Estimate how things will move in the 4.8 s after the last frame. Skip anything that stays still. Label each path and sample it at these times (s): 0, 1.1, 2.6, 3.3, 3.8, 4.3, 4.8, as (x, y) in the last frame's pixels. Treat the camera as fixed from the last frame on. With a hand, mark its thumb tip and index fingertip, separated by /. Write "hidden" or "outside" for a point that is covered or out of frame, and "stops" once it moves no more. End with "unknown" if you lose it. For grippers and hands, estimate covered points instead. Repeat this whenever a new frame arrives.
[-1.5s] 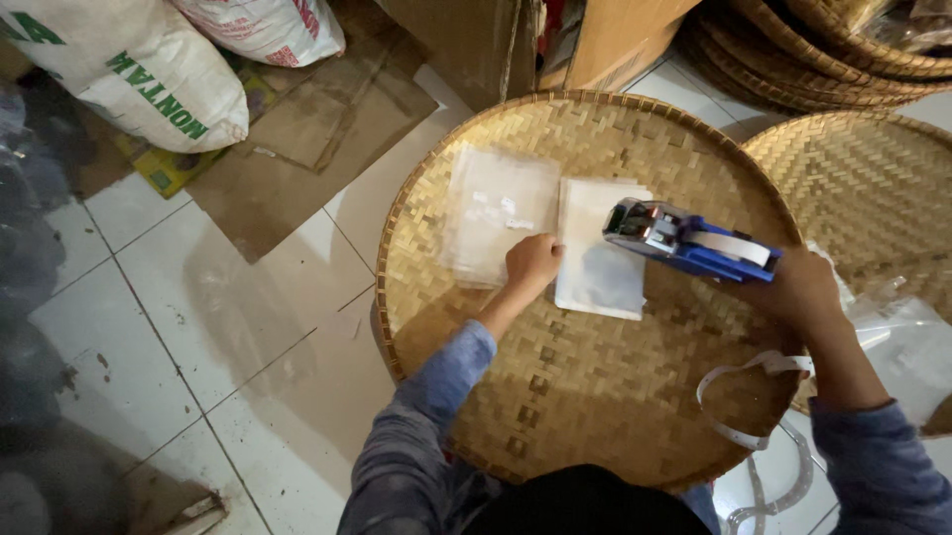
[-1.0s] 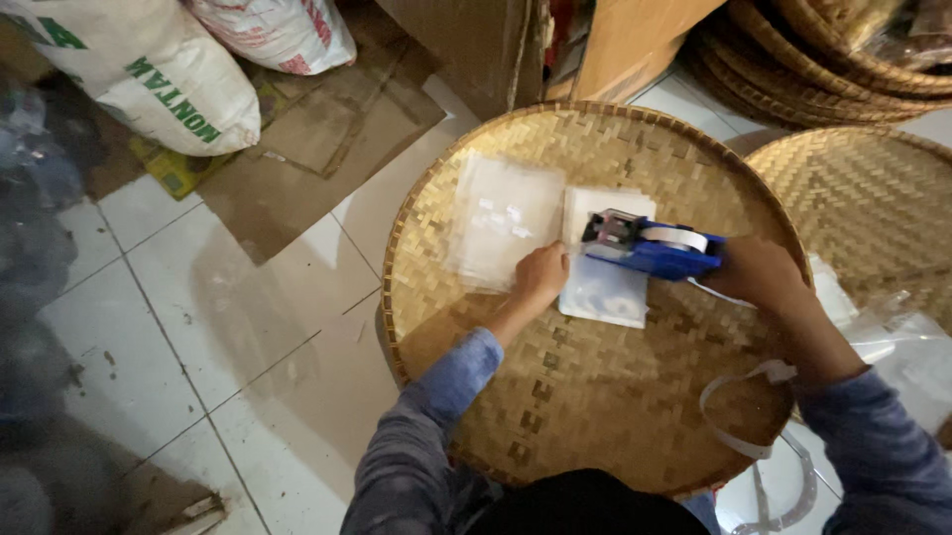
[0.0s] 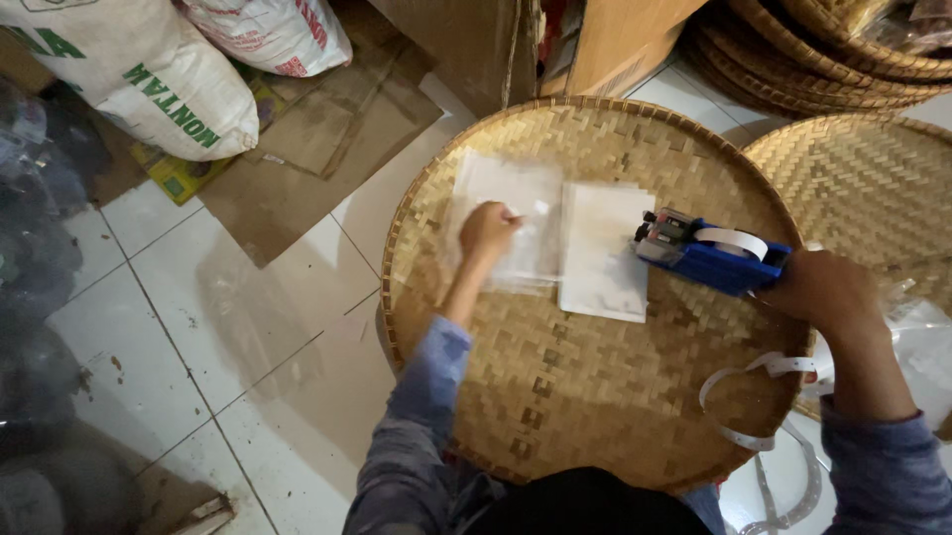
blue price label gun: (714, 254) (707, 249) (711, 258) (715, 251) (670, 234) (717, 248) (724, 250)
clear plastic bag: (605, 251) (605, 251) (553, 216) (509, 218) (509, 218) (509, 218) hidden
clear plastic bag: hidden hidden hidden (607, 250) (607, 250) (609, 249) (517, 221)
left hand: (524, 222)/(510, 225) (579, 262)/(557, 261) (529, 214)/(528, 214) (569, 238)/(544, 235) (578, 254)/(561, 258) (576, 249)/(566, 258) (498, 203)/(497, 207)
right hand: (755, 296)/(789, 285) (743, 288)/(776, 276) (766, 294)/(792, 284) (764, 291)/(792, 274) (712, 273)/(739, 252) (767, 285)/(800, 266) (772, 292)/(804, 275)

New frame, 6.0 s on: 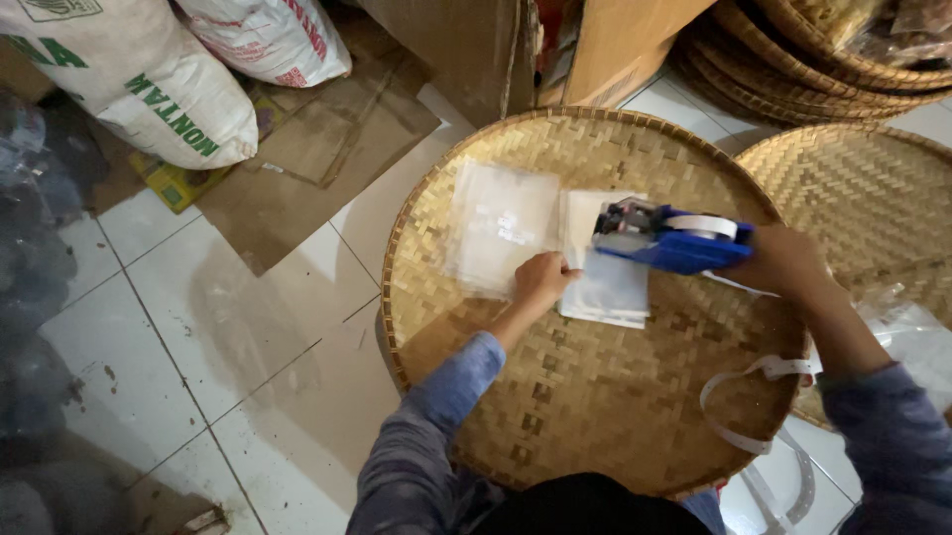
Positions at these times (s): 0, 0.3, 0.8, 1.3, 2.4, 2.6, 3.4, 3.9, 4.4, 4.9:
blue price label gun: (674, 239) (680, 248) (714, 264) (771, 233) (789, 236) (788, 234) (801, 239) (784, 239) (712, 228) (678, 242)
clear plastic bag: (605, 259) (605, 259) (605, 259) (607, 257) (511, 230) stops
left hand: (583, 274)/(563, 274) (579, 270)/(565, 273) (584, 264)/(568, 269) (565, 250)/(563, 253) (477, 222)/(469, 228) (462, 225)/(457, 218) (587, 266)/(560, 262) (573, 249)/(559, 256) (571, 249)/(559, 265) (573, 254)/(562, 271)
right hand: (713, 275)/(734, 249) (724, 280)/(746, 254) (767, 302)/(791, 285) (793, 295)/(823, 275) (812, 298)/(852, 273) (813, 296)/(853, 276) (816, 297)/(844, 267) (810, 298)/(846, 276) (754, 270)/(778, 247) (725, 270)/(747, 248)

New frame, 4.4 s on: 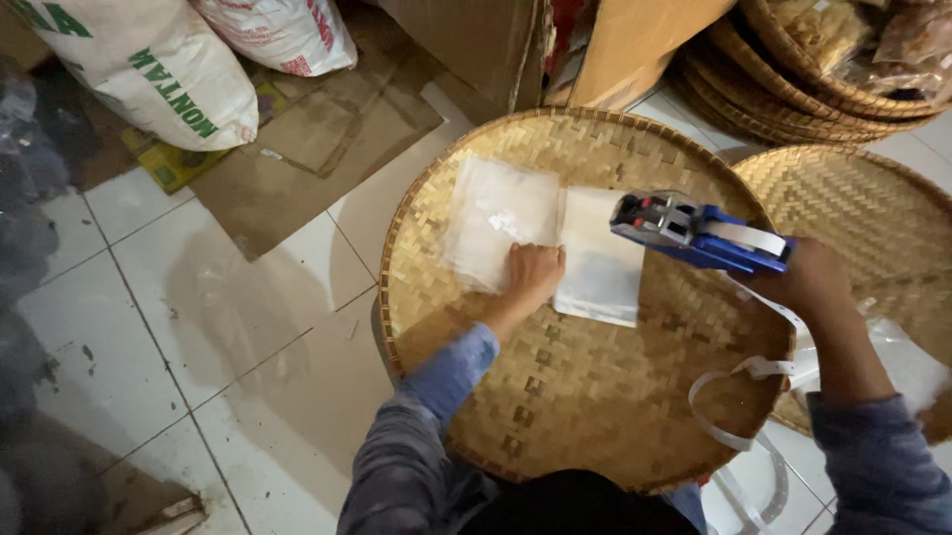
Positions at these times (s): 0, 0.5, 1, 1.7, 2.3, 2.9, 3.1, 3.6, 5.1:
blue price label gun: (699, 235) (666, 248) (707, 260) (705, 262) (663, 235) (707, 259) (705, 261) (705, 263) (692, 257)
clear plastic bag: (601, 254) (601, 254) (512, 231) (504, 226) (504, 226) hidden hidden hidden hidden
clear plastic bag: hidden hidden (599, 258) (599, 258) (599, 258) (573, 238) (513, 230) (505, 225) (505, 225)
left hand: (564, 249)/(551, 265) (566, 254)/(555, 271) (506, 217)/(500, 207) (576, 272)/(553, 263) (563, 252)/(555, 266) (542, 239)/(539, 243) (493, 221)/(490, 216) (549, 225)/(516, 217) (555, 241)/(545, 255)
right hand: (736, 276)/(759, 256) (710, 276)/(730, 255) (750, 295)/(774, 277) (740, 299)/(771, 281) (700, 276)/(723, 251) (750, 286)/(774, 274) (747, 290)/(773, 281) (748, 291)/(774, 284) (728, 292)/(754, 275)

